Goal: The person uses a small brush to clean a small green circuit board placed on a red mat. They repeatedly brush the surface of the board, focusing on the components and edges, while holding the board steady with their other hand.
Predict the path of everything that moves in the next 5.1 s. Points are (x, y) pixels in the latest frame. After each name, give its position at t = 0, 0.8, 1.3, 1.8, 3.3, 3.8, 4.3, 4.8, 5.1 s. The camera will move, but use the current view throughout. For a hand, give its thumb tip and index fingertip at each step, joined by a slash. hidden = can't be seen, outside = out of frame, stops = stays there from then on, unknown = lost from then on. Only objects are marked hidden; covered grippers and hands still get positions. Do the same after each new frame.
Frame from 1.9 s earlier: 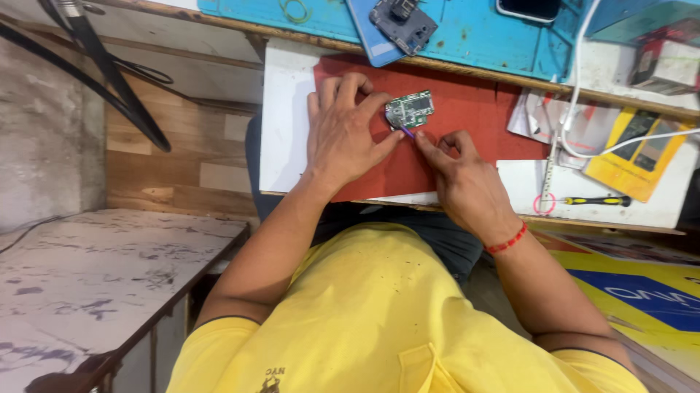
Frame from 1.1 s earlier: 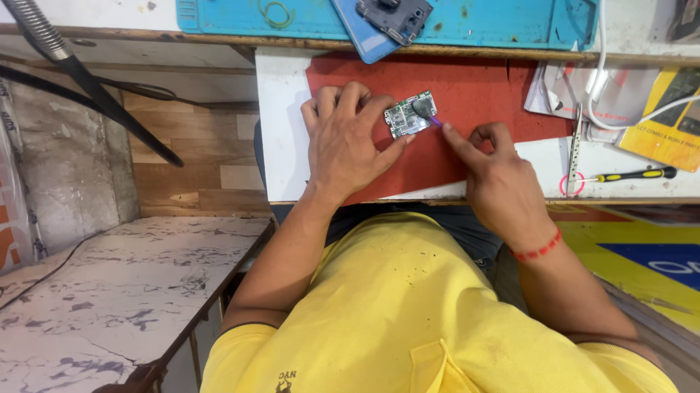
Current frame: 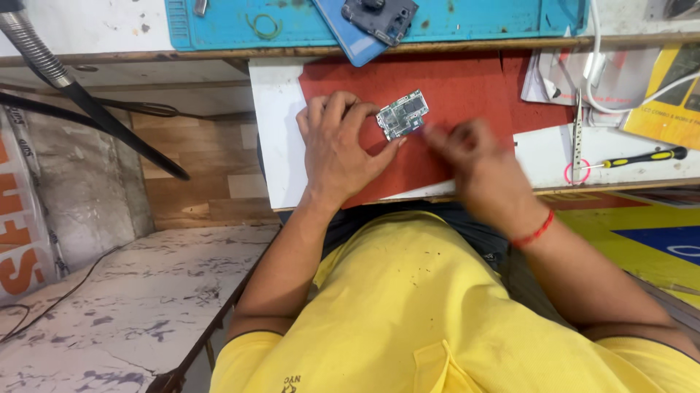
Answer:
small purple-handled brush: (418, 128) (416, 133) (392, 114) (421, 124) (419, 124) (416, 121) (397, 118) (421, 115) (402, 133)
right hand: (458, 158)/(423, 126) (462, 169)/(427, 135) (440, 157)/(408, 124) (461, 164)/(430, 124) (452, 158)/(428, 127) (455, 160)/(424, 126) (445, 164)/(413, 127) (457, 154)/(432, 118) (446, 172)/(412, 136)

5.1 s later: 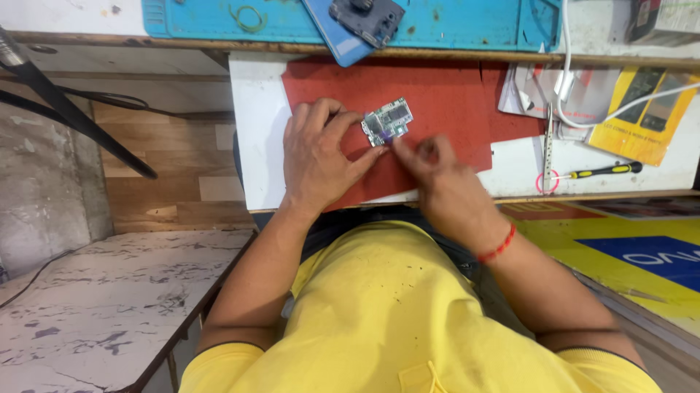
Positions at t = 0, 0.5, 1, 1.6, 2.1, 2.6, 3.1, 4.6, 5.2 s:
small purple-handled brush: (387, 136) (405, 128) (410, 116) (405, 115) (395, 148) (387, 145) (407, 119) (396, 141) (413, 122)
left hand: (382, 151)/(359, 119) (383, 151)/(358, 119) (384, 153)/(361, 123) (385, 149)/(362, 115) (384, 150)/(357, 103) (384, 150)/(365, 111) (387, 154)/(366, 123) (388, 151)/(368, 120) (390, 158)/(369, 128)
right hand: (429, 178)/(397, 140) (440, 167)/(413, 132) (440, 159)/(420, 121) (441, 157)/(416, 121) (435, 181)/(406, 145) (434, 184)/(399, 148) (447, 159)/(420, 123) (443, 177)/(410, 145) (448, 160)/(423, 126)

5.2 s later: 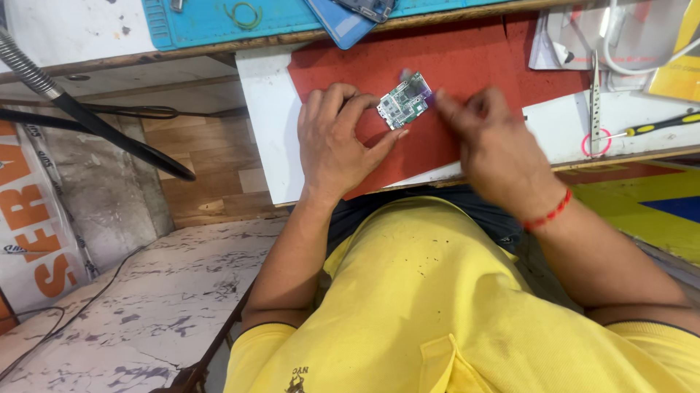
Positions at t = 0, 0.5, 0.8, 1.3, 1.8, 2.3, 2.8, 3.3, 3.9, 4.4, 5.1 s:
small purple-handled brush: (424, 93) (410, 127) (416, 111) (423, 134) (404, 123) (418, 108) (427, 85) (420, 108) (424, 105) (422, 114) (413, 83)
right hand: (468, 130)/(435, 96) (462, 162)/(423, 130) (466, 138)/(429, 111) (469, 164)/(432, 126) (462, 163)/(419, 130) (465, 140)/(430, 104) (463, 122)/(438, 85) (462, 149)/(430, 112) (474, 144)/(438, 107) (466, 153)/(435, 116) (464, 127)/(432, 87)

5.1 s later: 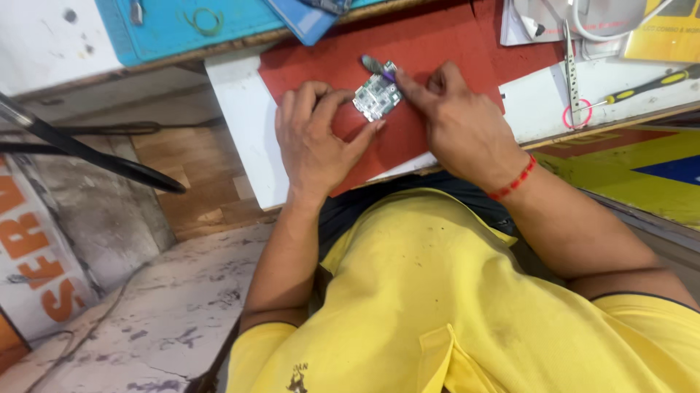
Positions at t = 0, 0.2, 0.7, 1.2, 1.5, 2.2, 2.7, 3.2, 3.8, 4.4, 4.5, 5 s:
small purple-handled brush: (387, 75) (412, 92) (390, 105) (386, 111) (394, 98) (375, 105) (382, 115) (382, 108) (398, 74) (405, 102) (418, 74) (408, 75)
left hand: (381, 129)/(352, 101) (378, 127)/(349, 98) (380, 126)/(352, 99) (381, 126)/(352, 97) (379, 128)/(353, 98) (382, 127)/(346, 86) (381, 128)/(352, 97) (382, 128)/(351, 96) (384, 132)/(353, 102) (380, 130)/(350, 101) (381, 128)/(351, 101) (384, 125)/(354, 95)
right hand: (443, 115)/(406, 77) (461, 125)/(425, 86) (442, 130)/(402, 99) (439, 136)/(399, 108) (440, 119)/(405, 89) (428, 132)/(389, 101) (440, 145)/(392, 110) (443, 143)/(393, 106) (444, 109)/(410, 77) (459, 132)/(416, 96) (457, 112)/(428, 74) (458, 110)/(422, 72)

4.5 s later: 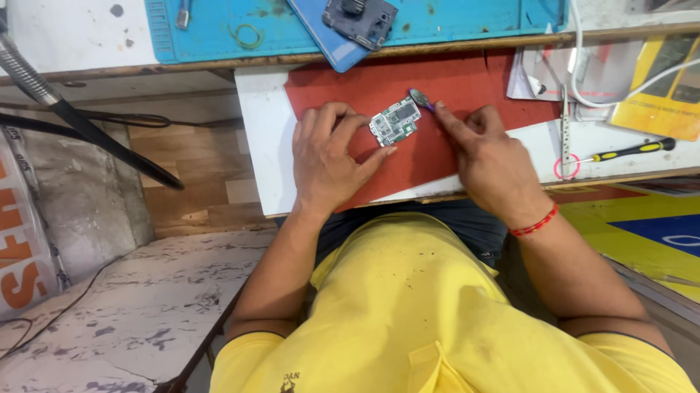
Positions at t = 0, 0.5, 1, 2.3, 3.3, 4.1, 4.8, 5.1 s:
small purple-handled brush: (430, 106) (421, 105) (429, 98) (415, 104) (408, 127) (401, 139) (397, 143) (413, 116)
right hand: (460, 145)/(439, 107) (461, 143)/(434, 105) (468, 133)/(439, 96) (456, 140)/(427, 103) (457, 158)/(420, 122) (449, 170)/(412, 139) (450, 172)/(408, 142) (458, 150)/(427, 118)

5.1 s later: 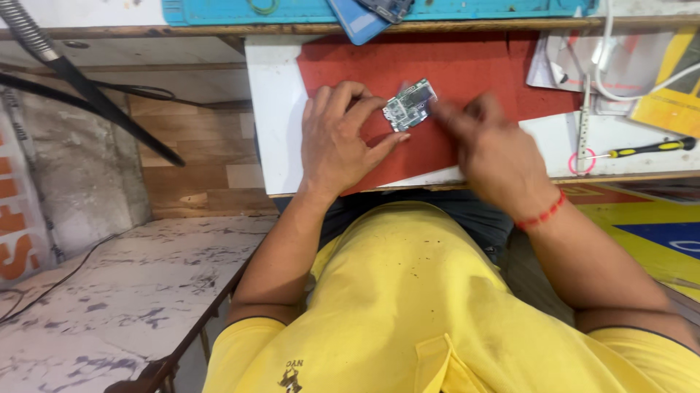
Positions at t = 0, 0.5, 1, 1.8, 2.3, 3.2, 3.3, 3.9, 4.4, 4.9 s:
small purple-handled brush: (421, 100) (428, 116) (431, 106) (431, 109) (436, 94) (408, 116) (412, 107) (413, 125) (418, 115) (428, 99)
left hand: (401, 137)/(381, 105) (402, 137)/(379, 105) (400, 135)/(379, 103) (401, 131)/(381, 99) (401, 135)/(379, 102) (397, 132)/(376, 99) (399, 134)/(377, 101) (397, 135)/(371, 93) (401, 137)/(380, 98) (404, 142)/(379, 112)
right hand: (464, 137)/(435, 103) (466, 152)/(439, 113) (464, 150)/(442, 99) (468, 151)/(441, 107) (469, 126)/(446, 90) (452, 147)/(422, 112) (453, 135)/(425, 99) (452, 154)/(420, 119) (463, 148)/(429, 116) (464, 131)/(440, 97)

